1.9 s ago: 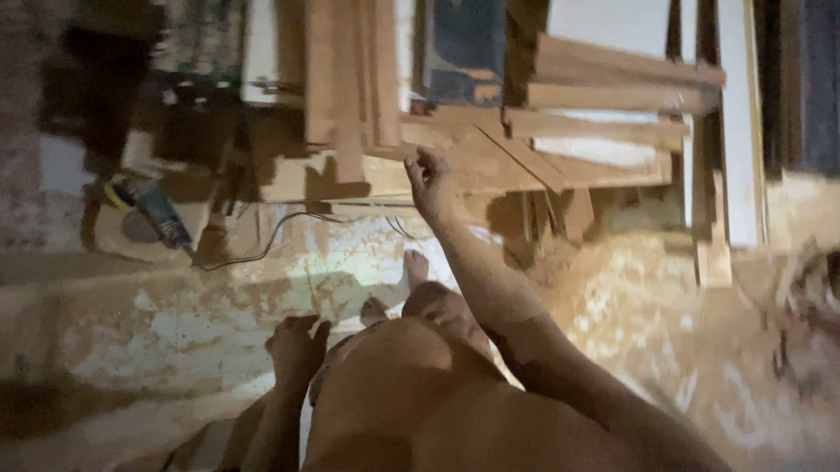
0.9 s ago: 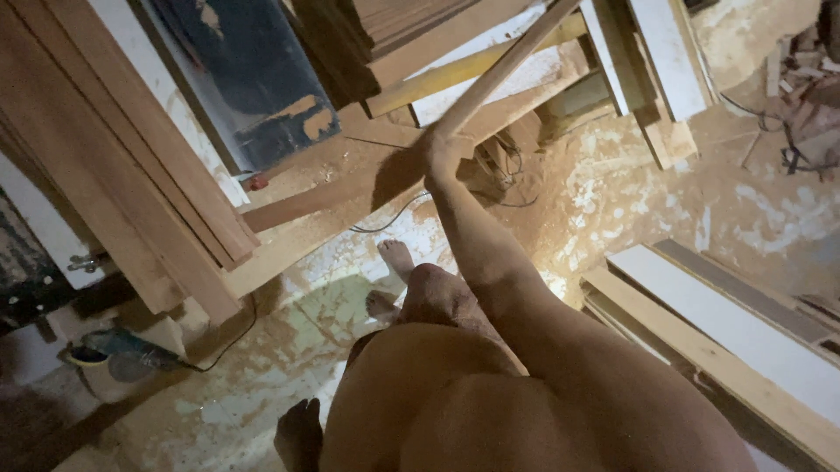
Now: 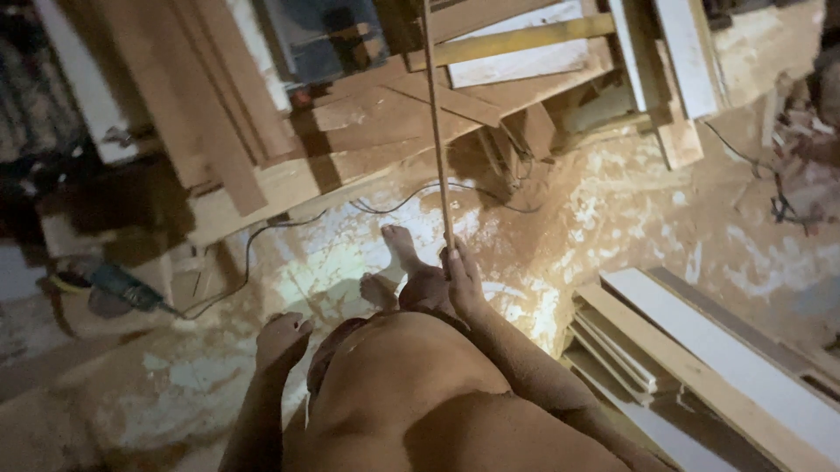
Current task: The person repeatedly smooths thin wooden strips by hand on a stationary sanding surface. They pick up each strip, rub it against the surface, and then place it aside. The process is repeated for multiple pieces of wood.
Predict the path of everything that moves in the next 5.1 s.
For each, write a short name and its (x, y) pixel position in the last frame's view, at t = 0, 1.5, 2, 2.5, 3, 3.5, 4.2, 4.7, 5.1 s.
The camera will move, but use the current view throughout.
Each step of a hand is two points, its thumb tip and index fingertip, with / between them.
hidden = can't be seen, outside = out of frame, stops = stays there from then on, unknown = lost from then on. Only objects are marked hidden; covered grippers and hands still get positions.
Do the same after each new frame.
thin wooden strip: (437, 128) (287, 82) outside outside outside outside outside outside outside
left hand: (313, 315)/(300, 315) (296, 319)/(284, 320) (323, 265)/(310, 256) (311, 86)/(305, 62) (297, 59)/(289, 41) (290, 51)/(281, 22) (294, 29)/(281, 14) (309, 60)/(306, 70) (330, 107)/(317, 101)
right hand: (456, 250)/(445, 230) (337, 182)/(333, 160) (303, 90)/(299, 94) (301, 74)/(298, 73) (337, 121)/(338, 116) (380, 161)/(379, 156) outside/(282, 16) (303, 52)/(317, 94) (301, 53)/(318, 69)

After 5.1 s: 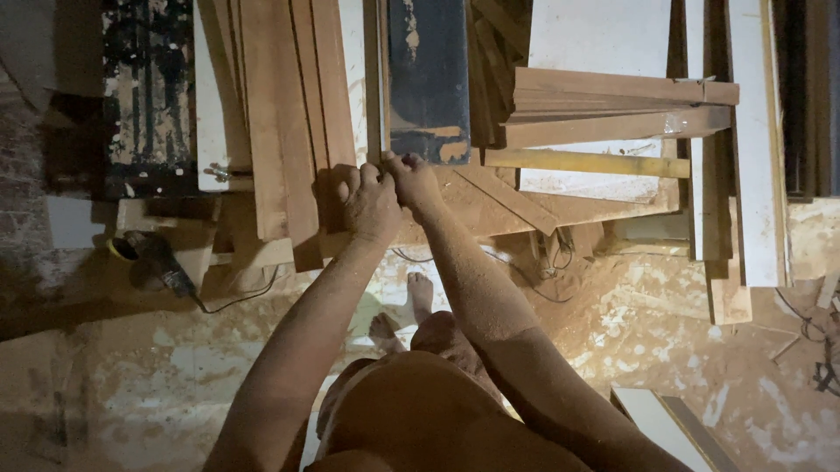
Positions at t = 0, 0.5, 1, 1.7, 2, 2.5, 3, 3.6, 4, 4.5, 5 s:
thin wooden strip: (385, 76) (385, 129) (393, 221) (479, 254) (329, 227) (409, 320) (388, 232) (389, 203) (385, 158) (387, 114) (387, 105)
left hand: (400, 194)/(390, 187) (391, 279)/(388, 265) (407, 313)/(385, 290) (463, 316)/(452, 318) (447, 293)/(438, 280) (411, 239)/(399, 227) (362, 343)/(351, 328) (302, 373)/(289, 365) (298, 353)/(285, 347) (311, 349)/(297, 346) (398, 220)/(392, 228)
right hand: (390, 151)/(400, 160) (384, 213)/(388, 219) (394, 362)/(406, 342) (500, 371)/(529, 349) (550, 364)/(544, 353) (390, 434)/(387, 371) (391, 325)/(397, 296) (391, 288)/(398, 260) (386, 250)/(378, 248) (388, 195)/(392, 178) (389, 166)/(393, 152)

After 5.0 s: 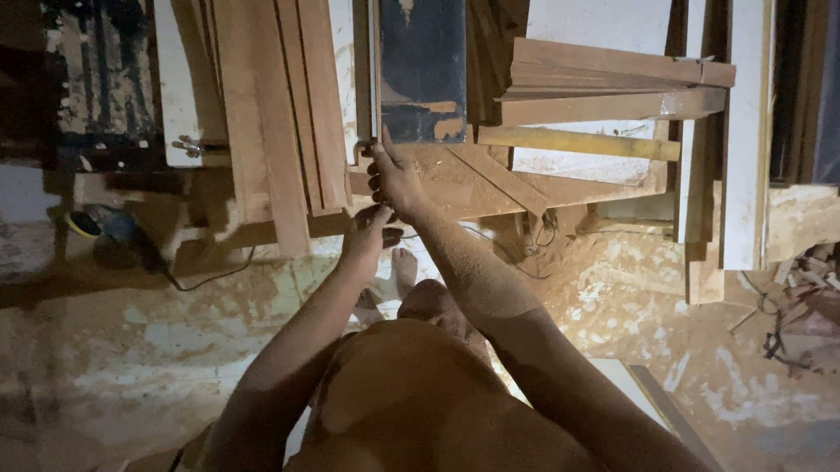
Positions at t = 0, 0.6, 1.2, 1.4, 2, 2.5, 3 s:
thin wooden strip: (378, 79) (381, 86) (379, 79) (380, 79) (383, 94) (385, 181) (373, 260)
left hand: (389, 205)/(381, 212) (385, 169)/(384, 182) (384, 131)/(387, 158) (397, 117)/(390, 153) (385, 155)/(404, 178) (391, 261)/(398, 273) (351, 380)/(364, 395)
right hand: (379, 147)/(383, 131) (393, 183)/(394, 169) (416, 212)/(418, 202) (413, 208)/(415, 198) (440, 244)/(442, 231) (429, 305)/(432, 290) (423, 338)/(426, 323)

